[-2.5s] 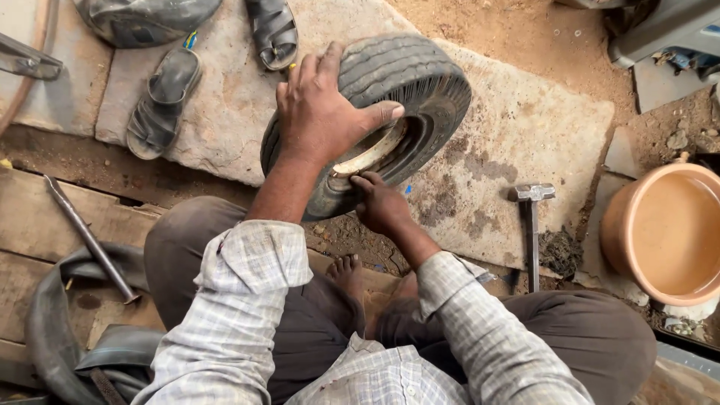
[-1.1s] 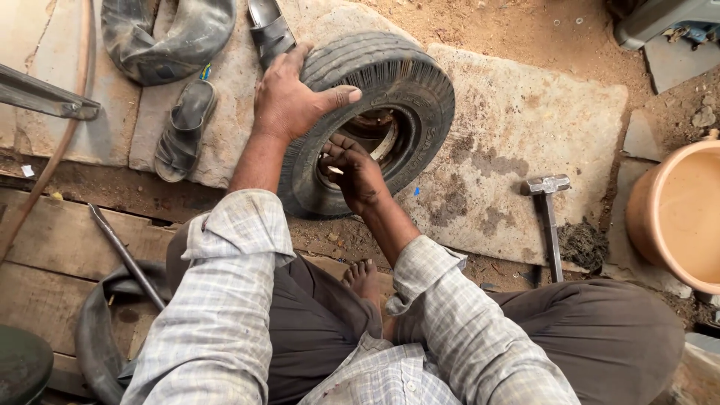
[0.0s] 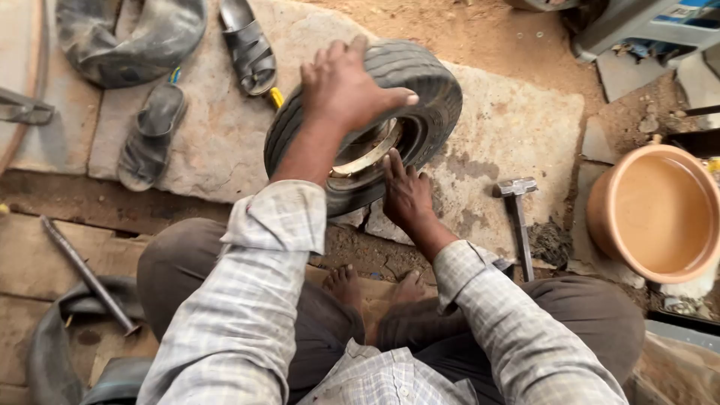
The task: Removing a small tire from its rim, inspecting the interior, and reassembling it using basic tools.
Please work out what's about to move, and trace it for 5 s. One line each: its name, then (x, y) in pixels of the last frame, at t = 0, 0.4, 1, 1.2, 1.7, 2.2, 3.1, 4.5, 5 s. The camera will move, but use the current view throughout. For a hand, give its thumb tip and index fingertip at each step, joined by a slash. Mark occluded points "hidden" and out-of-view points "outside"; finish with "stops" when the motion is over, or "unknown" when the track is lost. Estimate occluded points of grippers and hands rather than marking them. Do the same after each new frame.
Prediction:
small black tire with cream rim: (366, 127) (381, 127) (395, 119) (414, 113) (486, 82) (532, 86) (535, 95) hidden hidden
steel hammer: (518, 214) (518, 214) (518, 214) (518, 214) (518, 214) (518, 214) (518, 214) (518, 214) (535, 207)
left hand: (414, 102)/(357, 40) (443, 106)/(393, 42) (474, 94)/(428, 36) (527, 57)/outside (478, 110)/(449, 32) (570, 105)/(571, 23) (581, 100)/(596, 27) unknown
right hand: (399, 192)/(388, 159) (407, 182)/(397, 157) (432, 163)/(436, 141) (477, 118)/(523, 102) (487, 163)/(489, 143) (509, 162)/(502, 132) (504, 166)/(503, 144) (629, 183)/(632, 176) (520, 227)/(535, 230)

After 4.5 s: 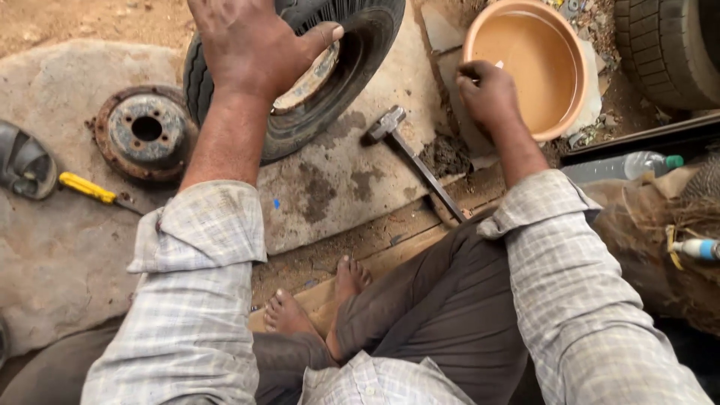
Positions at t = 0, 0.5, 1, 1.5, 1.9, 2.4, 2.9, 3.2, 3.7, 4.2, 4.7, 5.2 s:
small black tire with cream rim: hidden hidden (247, 82) (284, 64) (310, 57) (323, 58) (321, 69) (320, 66) (322, 65) (249, 95) (274, 150) (266, 76)
rusty metal wheel hub: (147, 134) (147, 134) (147, 134) (137, 147) (143, 143) (26, 152) (152, 199) (246, 213) (242, 237) (242, 237) (242, 237) (243, 208)
right hand: (460, 77)/(461, 66) (408, 160)/(424, 152) (429, 74)/(425, 63) outside outside outside outside outside outside (379, 35)/(380, 29) (370, 62)/(342, 82) (340, 50)/(352, 8)

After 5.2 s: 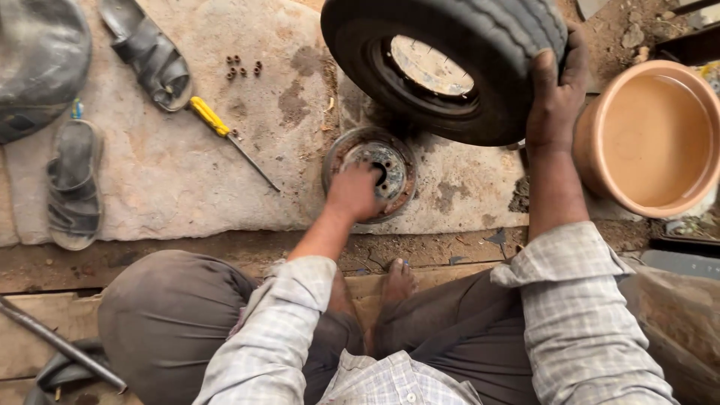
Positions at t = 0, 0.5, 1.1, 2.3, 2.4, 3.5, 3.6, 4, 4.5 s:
small black tire with cream rim: (441, 58) (449, 64) (447, 68) (381, 177) (378, 174) (371, 173) stops
left hand: (386, 205)/(379, 172) (403, 196)/(384, 199) (390, 194)/(380, 193) (289, 145)/(308, 153) (284, 135)/(307, 145) (285, 146)/(288, 157) (286, 145)/(284, 156) (285, 136)/(285, 149) (289, 137)/(289, 152)
right hand: (538, 59)/(560, 22) (560, 66)/(570, 36) (578, 67)/(571, 37) (469, 154)/(461, 157) (466, 153)/(457, 155) (457, 156)/(446, 159) (458, 157)/(447, 161) (457, 159)/(443, 165) (461, 157)/(449, 162)

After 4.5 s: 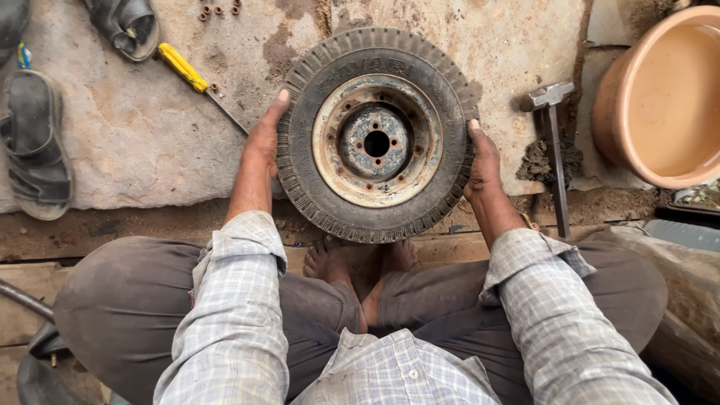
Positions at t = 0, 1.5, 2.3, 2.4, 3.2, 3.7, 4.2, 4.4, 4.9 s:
small black tire with cream rim: (377, 137) (374, 139) (370, 143) (372, 146) (373, 155) stops
bunch of small rusty nuts: (216, 9) (216, 9) (216, 9) (216, 9) (216, 9) (216, 9) (200, 13) (199, 14) (184, 38)
left hand: (285, 96)/(285, 112) (324, 153)/(263, 102) (320, 153)/(258, 129) (321, 154)/(261, 129) (211, 88)/(207, 87) (212, 99)/(213, 93) (207, 49)/(207, 15) (207, 49)/(212, 33) (197, 43)/(199, 40)
right hand: (476, 123)/(461, 127) (422, 166)/(485, 126) (422, 168)/(483, 134) (421, 166)/(483, 134) (421, 100)/(457, 78) (420, 103)/(456, 84) stops

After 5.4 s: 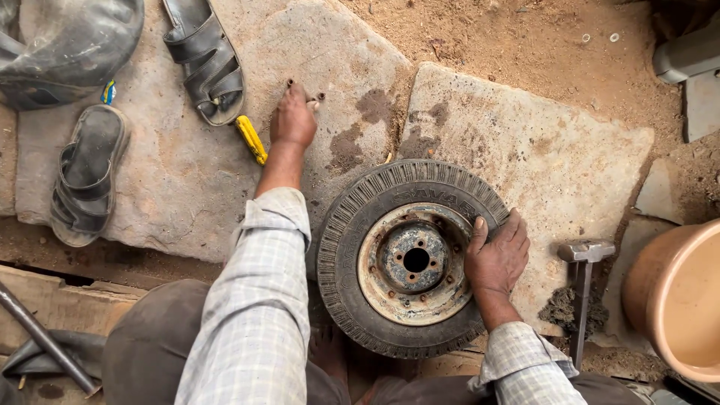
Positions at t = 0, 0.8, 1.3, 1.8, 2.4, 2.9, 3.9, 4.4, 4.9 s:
bunch of small rusty nuts: (299, 104) (276, 96) (257, 117) (343, 169) (441, 312) (350, 262) hidden hidden hidden
left hand: (312, 106)/(306, 101) (294, 94)/(278, 77) (264, 106)/(268, 110) (361, 149)/(354, 151) (451, 266)/(441, 266) (370, 211)/(356, 216) (379, 214)/(364, 219) (385, 213)/(371, 216) (389, 215)/(374, 219)
right hand: (479, 221)/(518, 211) (482, 221)/(521, 211) (483, 224)/(522, 214) (473, 216)/(511, 203) (450, 290)/(453, 271) (457, 263)/(459, 248) (401, 225)/(403, 218) stops

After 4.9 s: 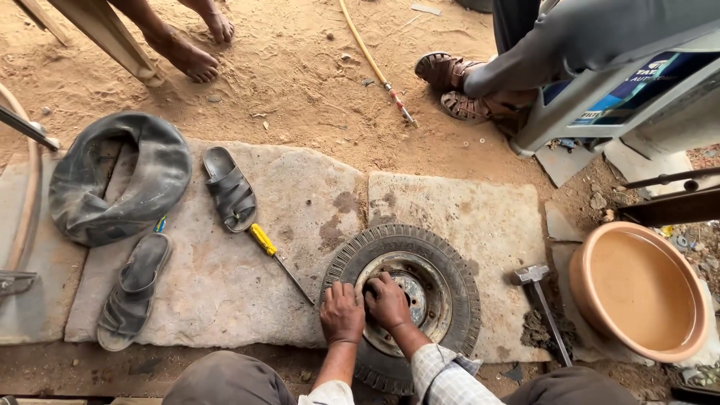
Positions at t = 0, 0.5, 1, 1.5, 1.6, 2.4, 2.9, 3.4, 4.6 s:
right hand: (369, 292)/(368, 286) (367, 295)/(369, 288) (365, 295)/(369, 285) (366, 296)/(369, 286) (365, 297)/(369, 285) (364, 294)/(370, 280) (381, 281)/(376, 274) (372, 287)/(373, 280) (367, 294)/(369, 287)

